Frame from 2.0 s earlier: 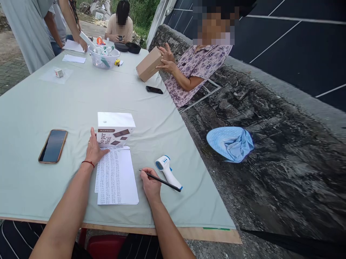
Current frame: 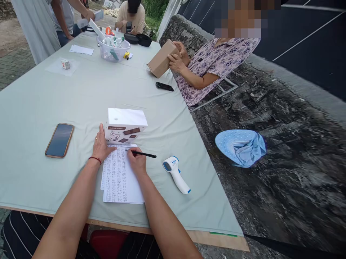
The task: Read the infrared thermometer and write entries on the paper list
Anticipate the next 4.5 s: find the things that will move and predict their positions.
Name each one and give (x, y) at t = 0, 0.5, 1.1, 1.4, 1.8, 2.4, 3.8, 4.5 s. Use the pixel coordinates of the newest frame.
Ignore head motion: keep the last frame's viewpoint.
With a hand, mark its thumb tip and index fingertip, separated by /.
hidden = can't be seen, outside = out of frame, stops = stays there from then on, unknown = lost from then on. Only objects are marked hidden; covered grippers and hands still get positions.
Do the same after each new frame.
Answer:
black pen: (142, 153) (143, 153) (143, 154) (143, 154) (144, 155) (145, 154) (152, 158) (131, 178)
left hand: (116, 149)/(101, 123) (115, 148)/(100, 123) (116, 148)/(101, 123) (116, 148)/(101, 122) (117, 148)/(102, 123) (116, 148)/(102, 123) (114, 142)/(99, 121) (113, 136)/(107, 127)
right hand: (129, 151)/(129, 152) (129, 151)/(128, 152) (129, 151)/(129, 152) (129, 151)/(129, 152) (130, 151)/(129, 153) (130, 151)/(130, 152) (136, 149)/(135, 149) (160, 167)/(171, 158)

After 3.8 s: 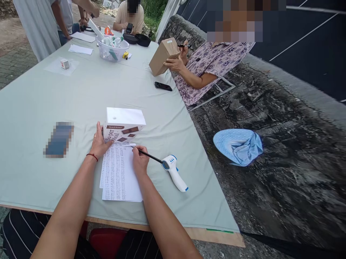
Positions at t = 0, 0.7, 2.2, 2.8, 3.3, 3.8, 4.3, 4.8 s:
white Super Meal box: (124, 124) (121, 122) (122, 124) (123, 124) (117, 119) (121, 121) stops
black pen: (149, 155) (129, 175) (129, 175) (129, 175) (129, 175) (129, 175) (132, 174) (149, 150)
white and blue infrared thermometer: (174, 171) (171, 166) (129, 146) (138, 150) (168, 164) (175, 173) (177, 178) (177, 178)
left hand: (113, 142)/(98, 121) (112, 136)/(106, 126) (111, 133)/(110, 127) (113, 137)/(105, 124) (109, 133)/(95, 119) (107, 134)/(100, 121) (116, 147)/(97, 125) (117, 149)/(98, 125)
right hand: (135, 148)/(134, 148) (159, 166)/(170, 157) (125, 146)/(122, 150) (131, 154)/(129, 150) (160, 169)/(162, 163) (169, 174)/(179, 169) (137, 167)/(132, 166) (130, 149)/(130, 150)

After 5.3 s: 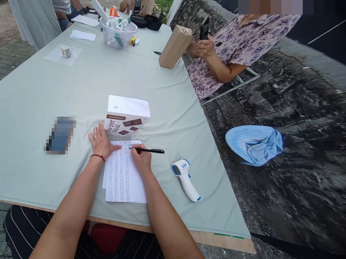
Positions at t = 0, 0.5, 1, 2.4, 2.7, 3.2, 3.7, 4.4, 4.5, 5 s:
white Super Meal box: (126, 116) (126, 116) (126, 116) (126, 116) (126, 116) (127, 116) (123, 117) (127, 124) stops
black pen: (148, 150) (147, 150) (148, 150) (151, 151) (149, 150) (132, 165) (126, 168) stops
white and blue infrared thermometer: (185, 178) (185, 178) (185, 178) (185, 178) (185, 178) (185, 178) (182, 171) (141, 131) stops
left hand: (121, 146)/(100, 120) (119, 147)/(100, 120) (118, 147)/(100, 120) (118, 147)/(100, 120) (118, 146)/(100, 120) (116, 133)/(103, 113) (115, 128)/(108, 121) (117, 130)/(114, 127) stops
right hand: (133, 149)/(132, 149) (133, 149)/(132, 149) (134, 149)/(132, 149) (136, 149)/(135, 149) (134, 149)/(134, 150) (143, 157)/(137, 150) (175, 172)/(185, 168) (132, 132)/(133, 132) (131, 131)/(132, 131) (131, 131)/(131, 129)

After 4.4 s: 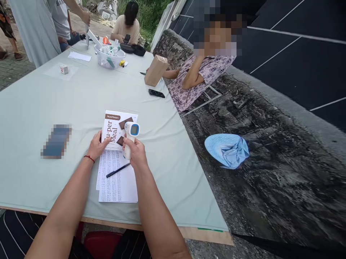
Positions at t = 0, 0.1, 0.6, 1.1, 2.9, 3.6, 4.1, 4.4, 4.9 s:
black pen: (118, 170) (118, 170) (118, 170) (118, 170) (118, 170) (143, 150) (140, 156) stops
white and blue infrared thermometer: (130, 135) (130, 135) (129, 135) (129, 133) (170, 173) (173, 180) stops
right hand: (124, 138)/(124, 138) (123, 137)/(124, 137) (122, 136)/(123, 136) (122, 136)/(122, 135) (162, 175)/(169, 169) (134, 158)/(133, 158) (127, 154)/(126, 155) stops

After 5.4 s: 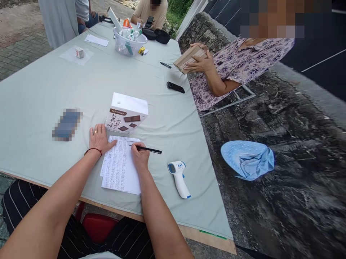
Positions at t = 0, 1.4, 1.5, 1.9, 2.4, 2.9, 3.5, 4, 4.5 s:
black pen: (146, 149) (146, 149) (146, 148) (147, 148) (154, 157) (155, 172) stops
handwritten paper list sheets: (121, 165) (121, 165) (121, 165) (121, 165) (121, 165) (120, 161) (122, 163) (127, 162) (155, 160)
left hand: (115, 141)/(105, 125) (115, 140)/(105, 125) (115, 140)/(105, 124) (115, 140)/(105, 125) (108, 134)/(105, 126) (95, 166)/(93, 156) (117, 174)/(113, 174) (146, 158)/(141, 165) (129, 165)/(130, 162)
right hand: (133, 146)/(132, 147) (133, 145)/(133, 147) (134, 145)/(133, 147) (134, 145)/(133, 147) (151, 150)/(148, 145) (114, 185)/(112, 180) (142, 160)/(139, 160) (148, 169)/(146, 161) (177, 162)/(173, 158)

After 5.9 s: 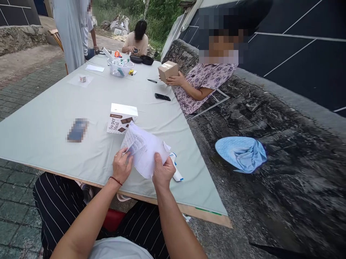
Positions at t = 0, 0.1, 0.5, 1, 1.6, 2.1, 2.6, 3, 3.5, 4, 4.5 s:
handwritten paper list sheets: (145, 149) (147, 149) (141, 145) (130, 144) (132, 144) (135, 142) (143, 144) (141, 143) (130, 171) (128, 171) (126, 162)
left hand: (134, 157)/(133, 153) (129, 153)/(132, 154) (143, 159)/(138, 158) (107, 143)/(103, 140) (98, 139)/(95, 142) (104, 144)/(101, 147) (118, 147)/(112, 144) (122, 139)/(109, 132) (131, 198)/(140, 208) (123, 152)/(125, 149) unknown
right hand: (157, 153)/(157, 151) (159, 155)/(165, 148) (145, 154)/(145, 152) (146, 149)/(146, 151) (160, 142)/(157, 143) (156, 138)/(153, 133) (161, 142)/(158, 136) (157, 144)/(153, 134) (141, 176)/(138, 165) (140, 176)/(141, 168) (160, 162)/(165, 153)

